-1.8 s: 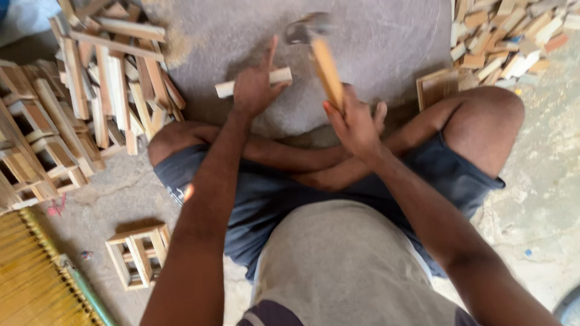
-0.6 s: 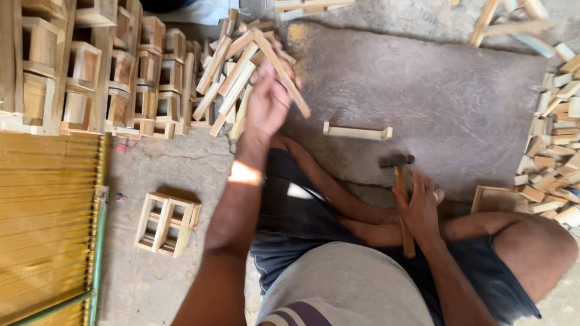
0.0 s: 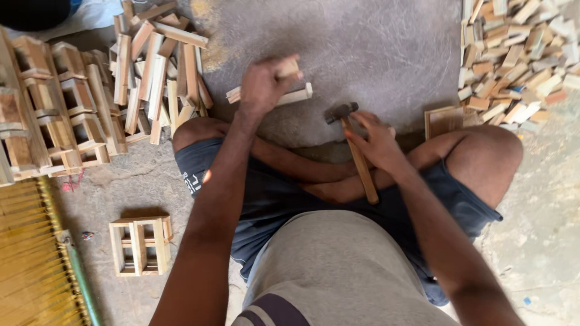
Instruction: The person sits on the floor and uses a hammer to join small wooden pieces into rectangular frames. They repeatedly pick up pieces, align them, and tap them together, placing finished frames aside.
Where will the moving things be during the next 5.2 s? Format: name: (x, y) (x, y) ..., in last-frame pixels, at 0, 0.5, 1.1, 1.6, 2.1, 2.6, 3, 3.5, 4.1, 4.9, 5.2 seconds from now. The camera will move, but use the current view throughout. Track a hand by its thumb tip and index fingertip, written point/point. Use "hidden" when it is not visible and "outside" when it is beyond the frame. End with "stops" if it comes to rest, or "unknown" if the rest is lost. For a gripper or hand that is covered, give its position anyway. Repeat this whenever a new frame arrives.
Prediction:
ball-peen hammer with wooden handle: (355, 148) (353, 149) (345, 119) (428, 161) (383, 115) (370, 111) (362, 106) (462, 129) (371, 135) (364, 137) (373, 145)
wooden frame piece with two end blocks: (281, 98) (289, 102) (288, 101) (285, 101) (278, 82) (281, 90) (286, 89) (286, 89) (197, 103) (151, 280) (157, 270)
light brown wooden slat: (263, 81) (276, 99) (275, 97) (278, 99) (275, 80) (278, 96) (284, 95) (286, 94) (180, 104) hidden hidden
left hand: (298, 75)/(294, 56) (315, 100)/(313, 82) (313, 100)/(311, 84) (313, 102)/(313, 80) (254, 70)/(252, 54) (317, 94)/(314, 76) (321, 92)/(318, 77) (320, 93)/(315, 79) (187, 109)/(170, 98) (137, 299)/(121, 316) (169, 172)/(157, 171)
right hand: (349, 133)/(356, 112) (344, 153)/(356, 132) (338, 129)/(341, 123) (372, 144)/(384, 124) (375, 139)/(379, 141) (360, 127)/(365, 132) (353, 121)/(353, 127) (394, 128)/(403, 110) (372, 152)/(372, 154) (362, 160)/(378, 160) (367, 164)/(381, 156)

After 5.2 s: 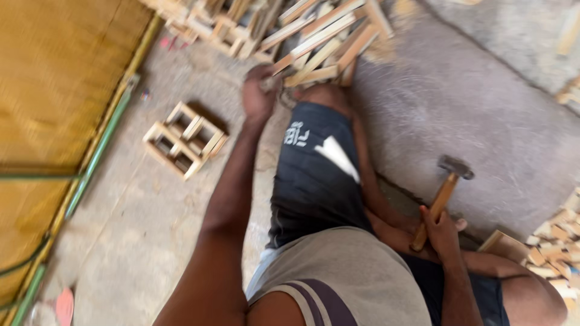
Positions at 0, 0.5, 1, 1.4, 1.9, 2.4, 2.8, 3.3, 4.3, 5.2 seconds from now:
ball-peen hammer with wooden handle: (441, 199) (479, 198) stops
brown wooden slat: hidden outside (415, 64) (404, 75) (409, 67) (419, 90) (422, 83) (424, 88) (428, 86) (422, 110)
small pale wooden block: hidden hidden hidden hidden outside (521, 183) (509, 169) (484, 158) (446, 134) (444, 130)
left hand: (278, 79)/(272, 70) outside (439, 37)/(443, 41) (435, 50)/(432, 58) (442, 46)/(444, 53) (441, 65)/(444, 64) (437, 50)/(459, 61) (437, 50)/(447, 68) (440, 46)/(447, 65) (447, 134)/(458, 120)
right hand: (421, 209)/(431, 213) (550, 275)/(568, 277) outside (579, 228)/outside outside (523, 184)/(529, 180) (507, 166)/(513, 164) (491, 162)/(488, 148) (449, 138)/(459, 128) (444, 136)/(455, 126)

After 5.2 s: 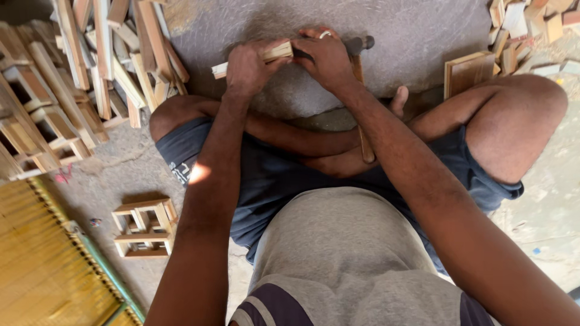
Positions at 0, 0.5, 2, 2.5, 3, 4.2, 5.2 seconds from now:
ball-peen hammer with wooden handle: (360, 91) (360, 91) (360, 91) (360, 91) (360, 91) (360, 91) (377, 94)
brown wooden slat: (252, 60) (251, 62) (265, 53) (265, 53) (205, 49) (252, 55) (295, 40)
small pale wooden block: (288, 54) (286, 56) (233, 29) (233, 29) (243, 77) (217, 65) hidden
small pale wooden block: hidden hidden outside outside (332, 38) (288, 50) hidden
left hand: (288, 61)/(284, 38) (289, 61)/(284, 42) (230, 27)/(214, 8) (262, 39)/(250, 21) (173, 11)/outside (290, 53)/(286, 34) (264, 52)/(252, 36)
right hand: (293, 59)/(291, 42) (318, 71)/(331, 38) outside outside (327, 44)/(330, 17) (304, 71)/(307, 33) (369, 120)/(375, 122)

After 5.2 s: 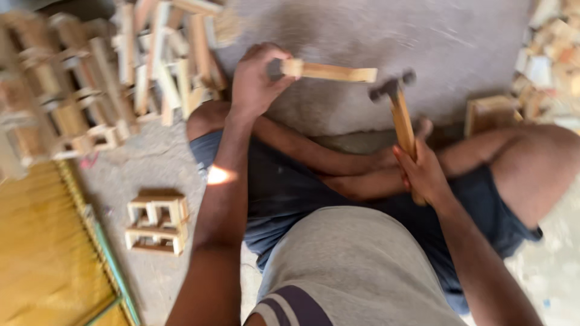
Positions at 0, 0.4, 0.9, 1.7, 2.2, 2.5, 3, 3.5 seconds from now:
ball-peen hammer with wooden handle: (403, 127) (383, 127) (386, 124) (378, 114) (382, 88) (408, 141) (401, 106) (409, 94)
brown wooden slat: (330, 72) (300, 80) (300, 80) (297, 74) (298, 73) (297, 74) (299, 54) (289, 62)
whitish wooden slat: hidden hidden (166, 58) (296, 69) (299, 68) (298, 69) (302, 50) (294, 68)
left hand: (300, 80)/(291, 65) (185, 12)/outside (111, 35)/(115, 4) (331, 75)/(331, 53) (334, 69)/(333, 53) (333, 73)/(327, 21) (272, 41)/(262, 20) (331, 67)/(329, 50)
right hand: (394, 151)/(400, 153) (379, 138)/(383, 142) (373, 134)/(379, 138) (369, 132)/(376, 134) (377, 110)/(388, 103) (373, 121)/(376, 113) (392, 133)/(399, 134) (395, 114)/(395, 116)

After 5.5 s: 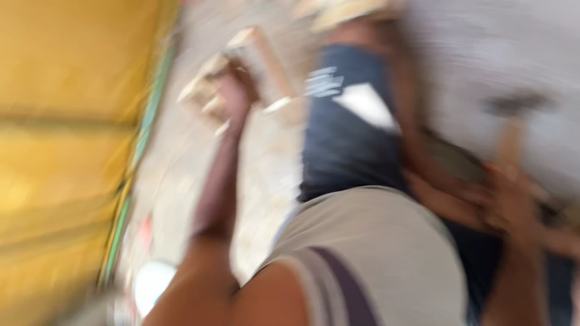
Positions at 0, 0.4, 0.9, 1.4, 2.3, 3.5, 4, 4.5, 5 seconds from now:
ball-peen hammer with wooden handle: (510, 149) (513, 151) (525, 151) (548, 185) (548, 185) (548, 185) (548, 185) outside (517, 183)
brown wooden slat: (270, 68) (239, 74) (251, 65) stops
tan wooden slat: hidden hidden hidden outside (494, 8) (490, 47) (498, 52) (492, 51) (525, 43)
small tan wooden block: hidden hidden hidden hidden outside (518, 76) (528, 78) (525, 79) outside
left hand: (246, 68)/(238, 63) (219, 79)/(207, 81) outside outside outside (513, 82)/(539, 60) (523, 84)/(541, 65) (519, 81)/(533, 63) (565, 1)/outside
right hand: (479, 179)/(488, 164) (500, 166)/(495, 171) (518, 163)/(544, 158) outside outside (516, 86)/(533, 70) (533, 129)/outside (544, 187)/(577, 185) (534, 205)/(551, 199)

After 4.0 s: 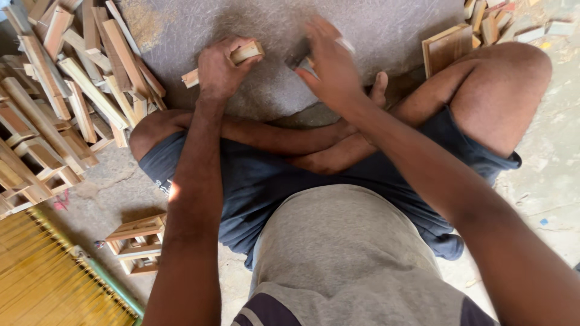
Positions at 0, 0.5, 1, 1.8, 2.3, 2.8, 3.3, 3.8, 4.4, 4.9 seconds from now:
ball-peen hammer with wooden handle: (328, 91) (404, 114) (338, 105) (344, 113) (344, 113) (344, 113) (344, 113) (344, 113) (344, 113) (319, 80)
tan wooden slat: (222, 64) (220, 65) (219, 51) (254, 73) (186, 51) (189, 51) (184, 51) (200, 47) (219, 60) (221, 60)
small tan wooden block: (257, 52) (257, 53) (188, 3) (220, 44) (224, 75) (226, 70) (223, 72) (171, 72) (185, 73) (187, 73)
small cream wooden block: hidden hidden hidden outside (273, 44) (265, 44) (252, 48) (260, 45) (257, 51) (257, 51)
left hand: (261, 56)/(251, 39) (257, 57)/(246, 44) (193, 20)/(193, 20) (261, 88)/(262, 64) (159, 29)/(160, 6) (154, 20)/(157, 5) (147, 21)/outside (235, 37)/(220, 17) (257, 59)/(251, 34) (257, 57)/(248, 39)
right hand: (300, 70)/(310, 29) (327, 118)/(335, 100) (360, 107)/(365, 89) outside (279, 48)/(271, 16) (267, 52)/(265, 36) (254, 54)/(257, 35) (263, 55)/(254, 34) (257, 55)/(255, 39) (322, 104)/(329, 90)

